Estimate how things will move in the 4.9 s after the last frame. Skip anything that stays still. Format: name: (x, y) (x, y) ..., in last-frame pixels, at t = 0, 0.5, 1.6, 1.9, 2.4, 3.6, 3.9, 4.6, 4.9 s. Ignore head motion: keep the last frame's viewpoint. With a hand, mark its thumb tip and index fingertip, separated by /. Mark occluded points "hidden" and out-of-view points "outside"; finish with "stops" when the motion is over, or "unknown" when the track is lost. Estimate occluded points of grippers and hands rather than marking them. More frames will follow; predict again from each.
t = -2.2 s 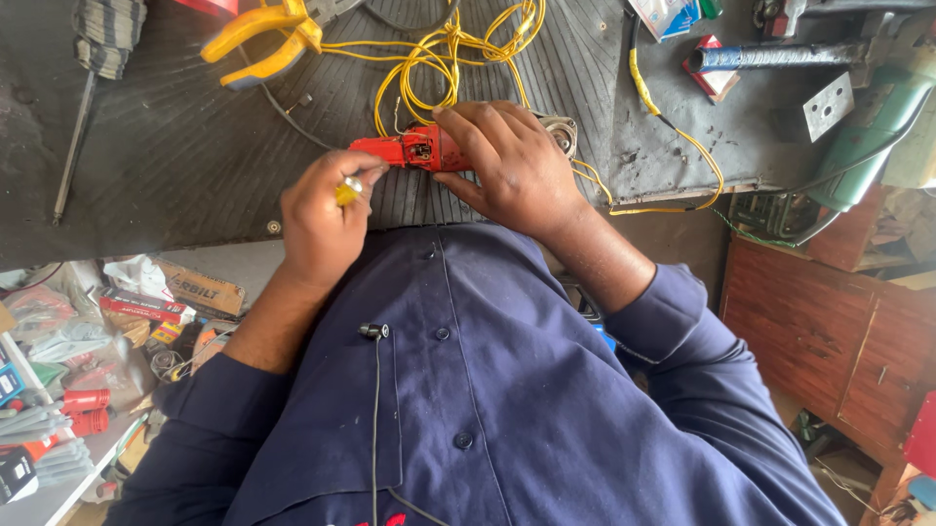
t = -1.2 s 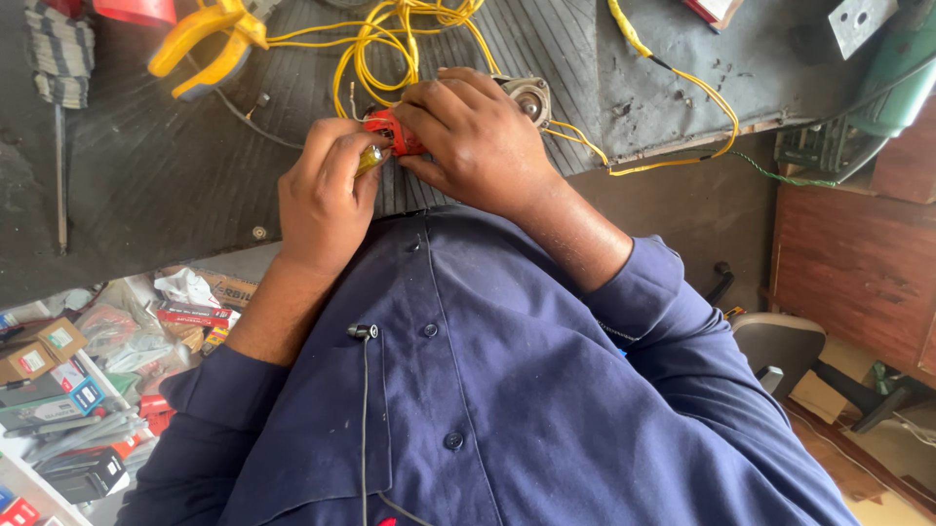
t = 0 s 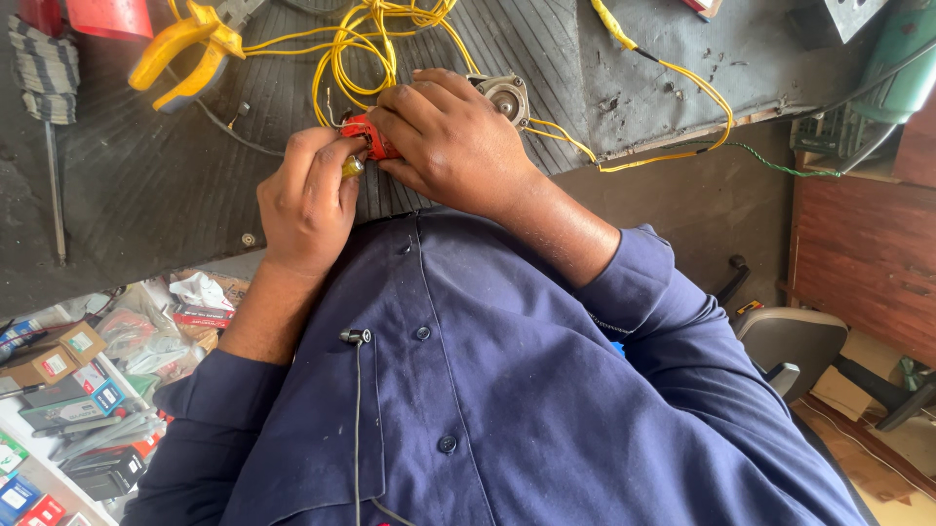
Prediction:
red angle grinder body: (421, 127) (421, 124) (385, 129) (388, 130) (392, 132) (403, 133) (394, 136) (387, 142) (391, 136)
small yellow tester screwdriver: (354, 165) (358, 163) (214, 131) (260, 130) (264, 133) hidden hidden hidden hidden
left hand: (352, 169)/(356, 142) (354, 168)/(357, 140) (226, 143)/(133, 83) (273, 127)/(204, 100) (280, 132)/(213, 104) (326, 172)/(319, 131) (317, 176)/(313, 137) (279, 226)/(287, 206) (287, 197)/(312, 201)
right hand: (381, 165)/(371, 112) (381, 164)/(372, 111) (344, 161)/(350, 115) (346, 157)/(343, 101) (345, 160)/(345, 100) (355, 162)/(363, 134) (354, 162)/(353, 132) (345, 180)/(342, 144) (344, 172)/(337, 138)

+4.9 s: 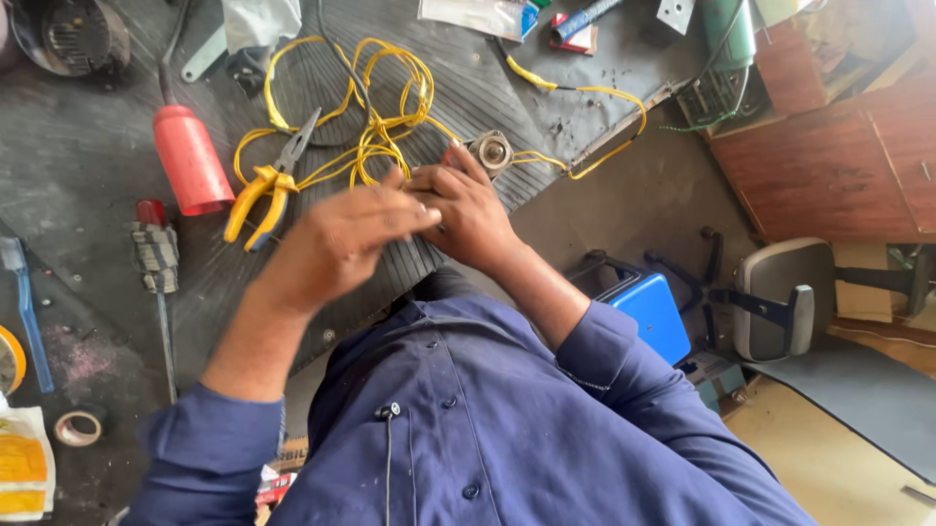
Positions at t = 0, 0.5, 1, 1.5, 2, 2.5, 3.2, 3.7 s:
left hand: (406, 227)/(436, 210) (406, 234)/(434, 218) (418, 225)/(440, 209) (427, 224)/(441, 231) (412, 220)/(427, 223) (409, 234)/(410, 220) (419, 225)/(426, 237) (429, 224)/(435, 236)
right hand: (412, 225)/(403, 199) (414, 222)/(407, 204) (415, 219)/(409, 203) (413, 227)/(407, 210) (412, 218)/(414, 212) (408, 225)/(412, 216) (411, 229)/(407, 215) (413, 227)/(406, 204)

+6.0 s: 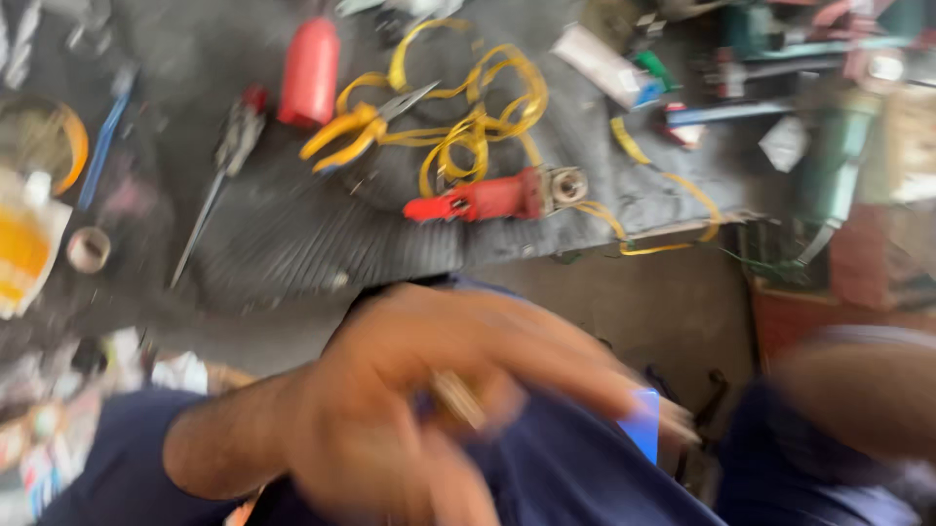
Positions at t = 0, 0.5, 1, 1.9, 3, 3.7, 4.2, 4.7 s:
small yellow tester screwdriver: (458, 400) (423, 297) (402, 232) (439, 200) (442, 218) (437, 221) (447, 228) (424, 228)

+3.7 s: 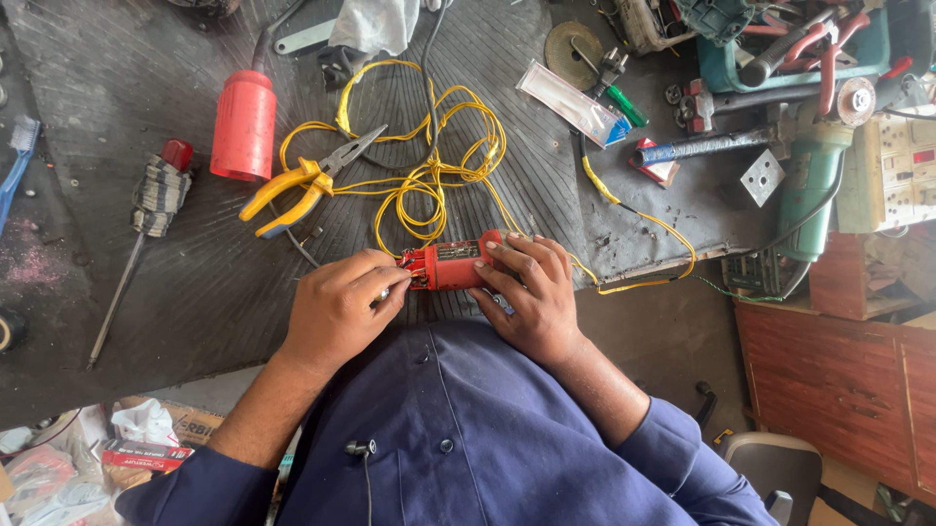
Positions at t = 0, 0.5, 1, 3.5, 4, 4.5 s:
left hand: (406, 286)/(403, 275) (410, 283)/(409, 276) (400, 269)/(415, 252) (412, 253)/(416, 229) unknown
right hand: (474, 292)/(479, 266) (472, 293)/(479, 266) (483, 300)/(489, 272) (483, 330)/(495, 298) outside (525, 242)/(530, 221)

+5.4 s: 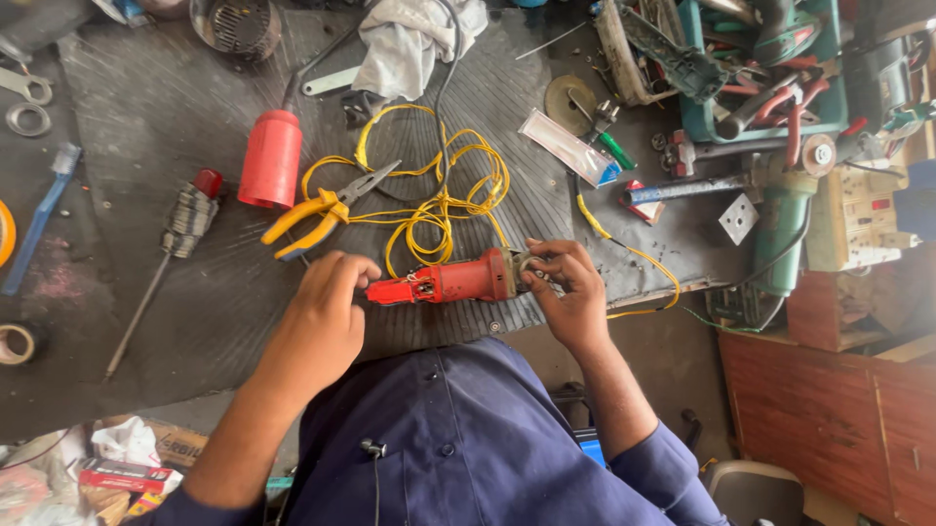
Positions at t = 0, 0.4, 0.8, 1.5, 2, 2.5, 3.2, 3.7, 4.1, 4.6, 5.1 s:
red angle grinder body: (462, 279) (447, 281) (444, 287) (460, 285) stops
small yellow tester screwdriver: hidden (178, 316) (246, 312) (349, 302) (325, 303) (308, 277) (371, 332) (338, 327) (265, 272) stops
yellow long-nose pliers: (328, 207) (328, 207) (328, 207) (328, 207) (328, 207) (328, 207) (328, 207) (328, 207) (350, 198) (352, 262) (397, 309)
red plastic grinder rear cover: (271, 159) (271, 159) (271, 159) (271, 159) (271, 159) (271, 159) (260, 199) stops
black power cord: (306, 262) (306, 262) (306, 262) (306, 262) (306, 262) (322, 314) (280, 286) (222, 285) (296, 333) (260, 261) (275, 309)
left hand: (348, 301)/(367, 268) (238, 306)/(257, 286) (215, 266)/(227, 250) (355, 297)/(340, 269) (323, 300)/(318, 285) (314, 279)/(308, 265) (385, 348)/(384, 333) (341, 338)/(334, 317) (351, 256)/(325, 193) (364, 290)/(384, 261) (401, 332)/(398, 263)
right hand: (526, 274)/(536, 268) (442, 313)/(455, 275) (456, 300)/(428, 262) (389, 350)/(397, 341) (423, 325)/(441, 287) (452, 323)/(459, 291) (402, 350)/(405, 323) (379, 353)/(385, 342) (419, 322)/(409, 323) (446, 314)/(435, 312) (446, 303)/(438, 307)

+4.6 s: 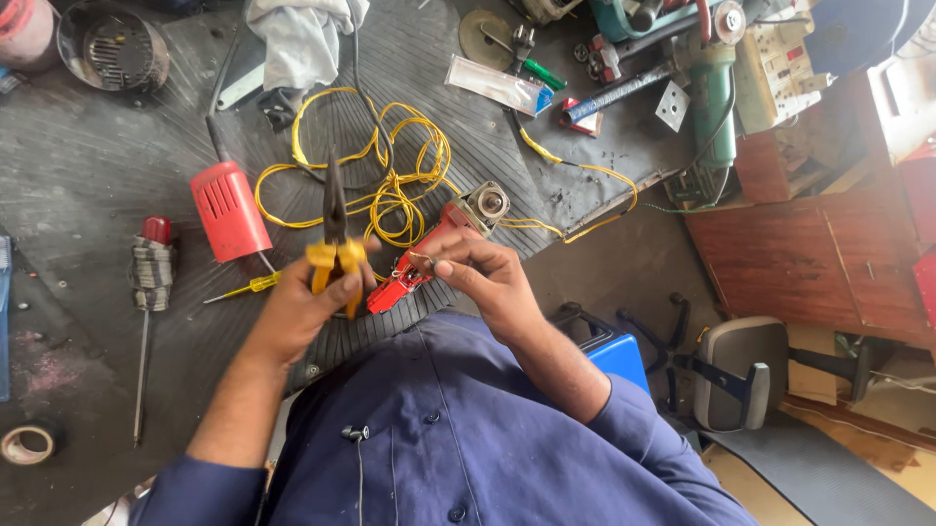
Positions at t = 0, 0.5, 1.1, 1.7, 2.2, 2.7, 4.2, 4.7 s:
small yellow tester screwdriver: (254, 285) (254, 285) (254, 285) (254, 285) (254, 285) (254, 285) (308, 285) (361, 255)
yellow long-nose pliers: (336, 251) (394, 281) (400, 295) (393, 303) (306, 209) (294, 190) stops
black power cord: (272, 267) (299, 306) (303, 316) (287, 343) (339, 353) (303, 330) (324, 340) (262, 311)
left hand: (360, 273)/(367, 241) (406, 300)/(381, 238) (404, 313)/(373, 246) (417, 323)/(408, 302) (322, 254)/(295, 203) (424, 335)/(424, 315) (315, 303)/(314, 268) (382, 262)/(366, 239)
right hand: (442, 269)/(431, 271) (438, 259)/(432, 266) (436, 293)/(424, 286) (418, 301)/(420, 308) (429, 314)/(424, 305) (433, 329)/(428, 325) (447, 300)/(446, 287) (427, 281)/(424, 271)

